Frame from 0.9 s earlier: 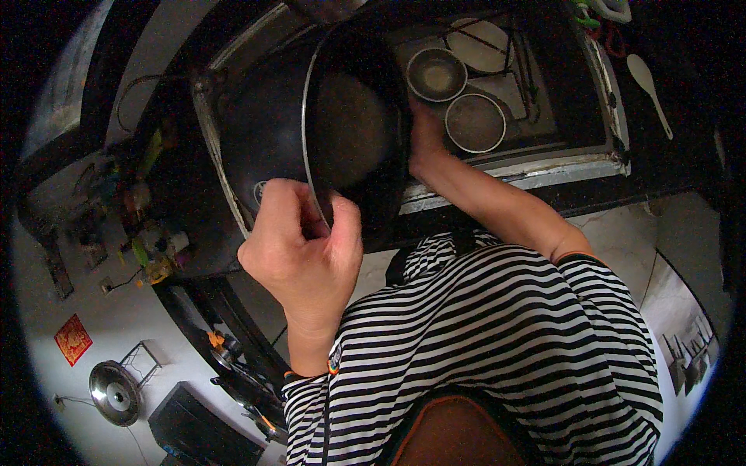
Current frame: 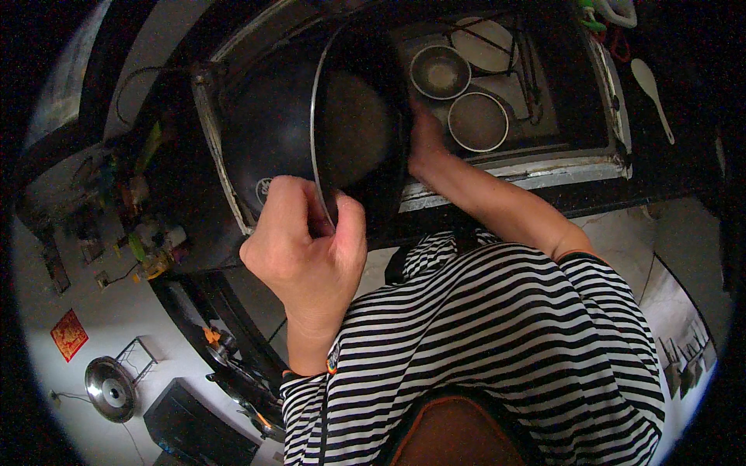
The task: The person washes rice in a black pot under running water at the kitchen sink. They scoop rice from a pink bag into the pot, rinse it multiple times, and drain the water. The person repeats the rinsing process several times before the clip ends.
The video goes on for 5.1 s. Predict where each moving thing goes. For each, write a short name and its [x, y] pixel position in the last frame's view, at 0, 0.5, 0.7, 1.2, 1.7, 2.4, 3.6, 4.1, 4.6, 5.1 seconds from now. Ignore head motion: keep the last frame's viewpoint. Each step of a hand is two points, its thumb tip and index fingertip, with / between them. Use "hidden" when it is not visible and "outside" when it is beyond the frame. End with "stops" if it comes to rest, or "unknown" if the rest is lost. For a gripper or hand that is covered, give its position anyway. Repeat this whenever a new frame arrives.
black pot with rice: [319, 126] [320, 128] [320, 126] [321, 125] [318, 122] [355, 103] [370, 98] [381, 90] [368, 85] [405, 103]
left hand: [333, 189]/[320, 210] [336, 188]/[321, 210] [337, 188]/[322, 211] [342, 187]/[324, 206] [329, 183]/[314, 201] [296, 146]/[275, 144] [308, 119]/[288, 122] [317, 118]/[298, 124] [307, 111]/[288, 120] [337, 110]/[315, 121]
right hand: [409, 93]/[384, 95] [405, 90]/[377, 93] [408, 89]/[381, 90] [405, 89]/[377, 91] [405, 90]/[379, 92] [476, 40]/[474, 33] [457, 95]/[453, 71] [473, 85]/[470, 57] [458, 74]/[457, 49] [488, 85]/[488, 62]

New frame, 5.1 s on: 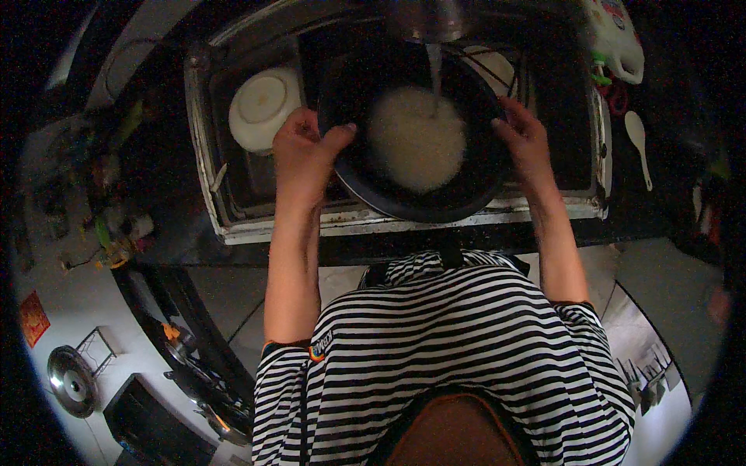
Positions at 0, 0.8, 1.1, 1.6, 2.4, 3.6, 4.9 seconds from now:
black pot with rice: [414, 130] [399, 137] [419, 120] [417, 127] [430, 127] [501, 179] [560, 355]
left hand: [350, 128]/[325, 136] [332, 142]/[307, 154] [359, 151]/[345, 141] [372, 178]/[368, 170] [384, 175]/[379, 168] [428, 224]/[416, 194] [548, 350]/[550, 326]
right hand: [493, 123]/[495, 100] [473, 127]/[477, 100] [503, 96]/[506, 59] [488, 87]/[479, 50] [434, 8]/outside [574, 223]/[573, 170] [550, 384]/[559, 371]

